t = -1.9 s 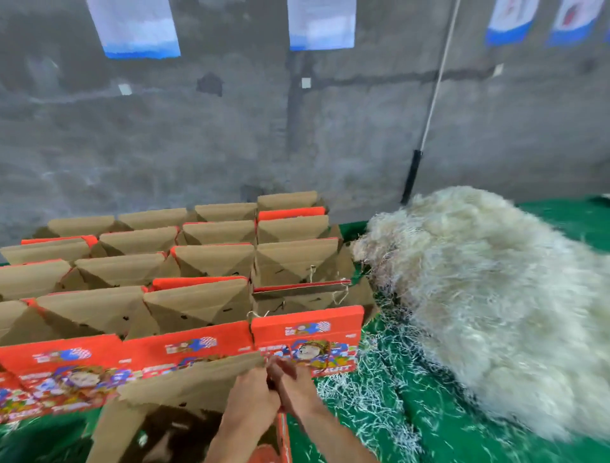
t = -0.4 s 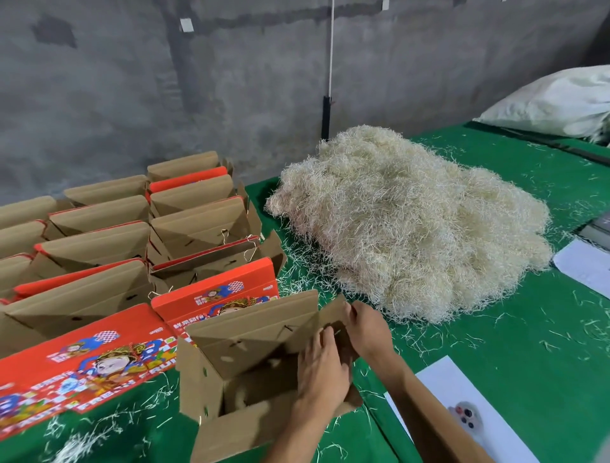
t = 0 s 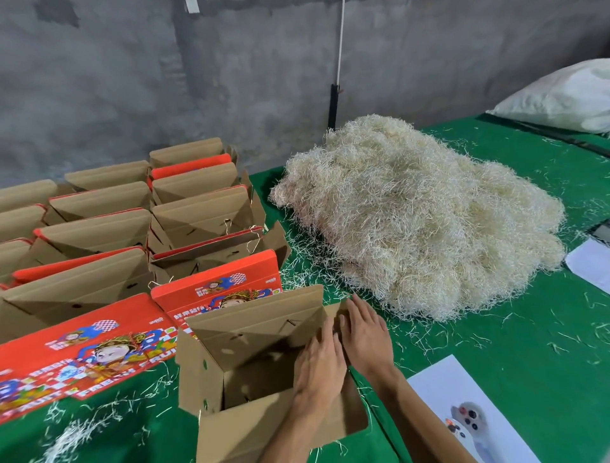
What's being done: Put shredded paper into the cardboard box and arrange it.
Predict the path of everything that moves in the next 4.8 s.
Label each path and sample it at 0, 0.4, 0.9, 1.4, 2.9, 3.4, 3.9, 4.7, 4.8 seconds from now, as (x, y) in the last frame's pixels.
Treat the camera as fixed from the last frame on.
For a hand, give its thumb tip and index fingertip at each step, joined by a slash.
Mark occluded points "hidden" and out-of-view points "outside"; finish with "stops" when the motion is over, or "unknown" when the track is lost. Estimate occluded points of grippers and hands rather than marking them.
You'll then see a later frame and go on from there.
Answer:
open red cardboard fruit box: (267, 377) (268, 370) (258, 373) (242, 367) hidden hidden hidden hidden hidden
handful of shredded paper: hidden hidden hidden hidden (427, 170) (417, 155) (372, 116) (362, 159) (356, 160)
left hand: (337, 334)/(332, 311) (328, 326)/(328, 308) (319, 353)/(311, 371) (311, 344)/(306, 360) (419, 180)/(426, 162) (408, 161)/(404, 158) (379, 114)/(356, 128) (360, 134)/(352, 160) (343, 139)/(341, 155)
right hand: (344, 315)/(348, 297) (324, 317)/(323, 328) (325, 331)/(318, 339) (304, 323)/(299, 332) (423, 174)/(442, 166) (419, 161)/(428, 166) (389, 126)/(384, 122) (371, 175)/(373, 154) (381, 167)/(383, 150)

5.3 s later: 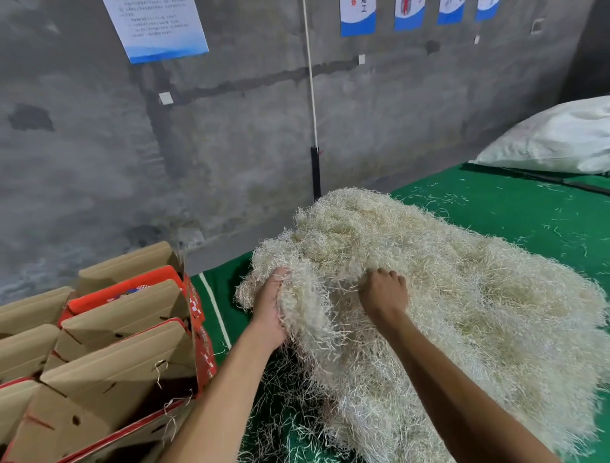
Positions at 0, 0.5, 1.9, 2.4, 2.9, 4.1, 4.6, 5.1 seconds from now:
handful of shredded paper: (303, 301) (282, 306) outside outside outside outside outside outside
left hand: (291, 265)/(295, 285) (246, 299)/(262, 321) outside outside outside outside outside outside
right hand: (367, 281)/(370, 275) (312, 310)/(308, 296) outside outside outside outside outside outside

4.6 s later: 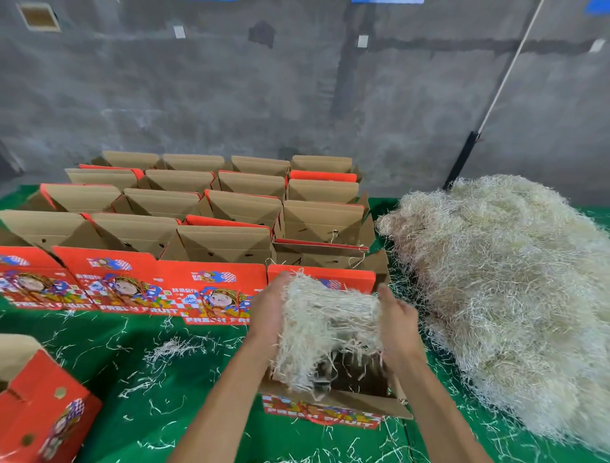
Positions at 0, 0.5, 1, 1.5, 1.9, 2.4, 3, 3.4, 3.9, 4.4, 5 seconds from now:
handful of shredded paper: (326, 327) (343, 331) (346, 335) (347, 350) (339, 335) (339, 336) (339, 342) (340, 347) (338, 363) (339, 360) (325, 378)
left hand: (296, 270)/(298, 281) (312, 286)/(316, 290) (341, 310)/(331, 299) (320, 326)/(321, 317) (301, 294)/(299, 299) (314, 294)/(287, 298) (312, 304)/(296, 315) (325, 308)/(321, 314) (291, 331)/(283, 330) (317, 376)/(317, 364) (305, 390)/(310, 386)
right hand: (383, 283)/(383, 314) (367, 292)/(372, 299) (370, 288)/(360, 310) (338, 334)/(349, 335) (391, 286)/(385, 311) (372, 295)/(363, 313) (394, 301)/(390, 326) (350, 324)/(358, 313) (372, 344)/(368, 347) (354, 369)/(346, 364) (331, 404)/(324, 389)

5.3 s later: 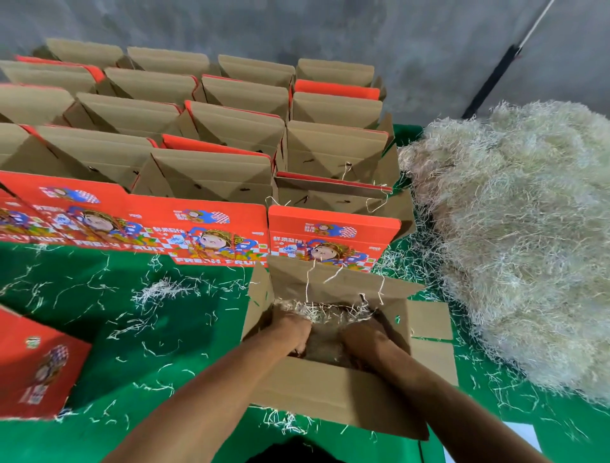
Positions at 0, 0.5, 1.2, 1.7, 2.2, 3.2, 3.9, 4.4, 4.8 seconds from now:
handful of shredded paper: (326, 329) (328, 330) (321, 337) (326, 343) (331, 343) (319, 344) (315, 346) (321, 331) (317, 333)
left hand: (294, 346)/(294, 332) (303, 327)/(305, 321) (280, 342)/(284, 331) (307, 338)/(312, 331) (306, 330)/(313, 327) (277, 342)/(282, 330) (279, 341)/(285, 323) (295, 331)/(300, 326) unknown
right hand: (355, 349)/(354, 348) (349, 330)/(347, 328) (354, 350)/(344, 325) (345, 332)/(341, 331) (360, 351)/(360, 328) (357, 338)/(359, 337) (346, 339)/(347, 341) (341, 336)/(341, 330) unknown

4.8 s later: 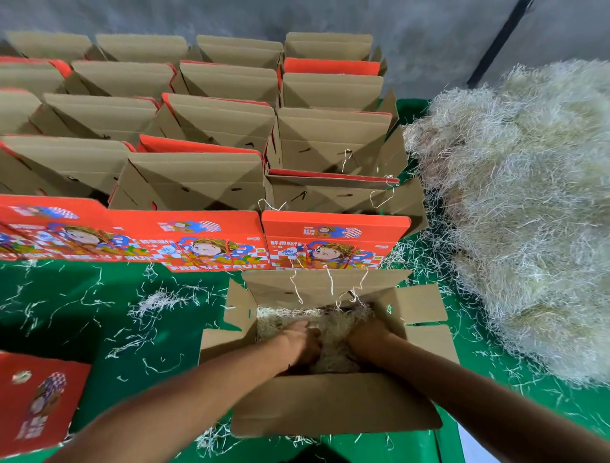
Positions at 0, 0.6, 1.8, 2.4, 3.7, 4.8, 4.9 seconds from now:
handful of shredded paper: (325, 341) (319, 341) (309, 337) (313, 340) (316, 343) (315, 332) (315, 342)

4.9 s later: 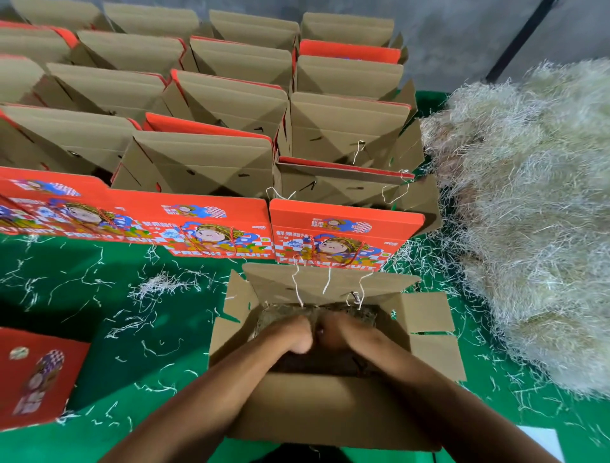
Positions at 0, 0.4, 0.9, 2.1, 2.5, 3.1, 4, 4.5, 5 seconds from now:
open red cardboard fruit box: (329, 355) (329, 355) (329, 355) (344, 370) (307, 384) (73, 459) outside outside outside
handful of shredded paper: (317, 341) (321, 339) (346, 447) stops
left hand: (305, 340)/(303, 337) (287, 337)/(282, 328) (327, 309)/(313, 304) (407, 291)/(403, 260) (377, 291)/(367, 266) (194, 323)/(189, 306) (71, 302)/(83, 297) (13, 294)/(34, 288) (81, 273)/(91, 274)
right hand: (317, 337)/(319, 330) (350, 334)/(346, 326) (368, 309)/(364, 302) (430, 306)/(423, 301) (385, 306)/(373, 296) (216, 341)/(205, 345) (101, 328)/(77, 330) unknown

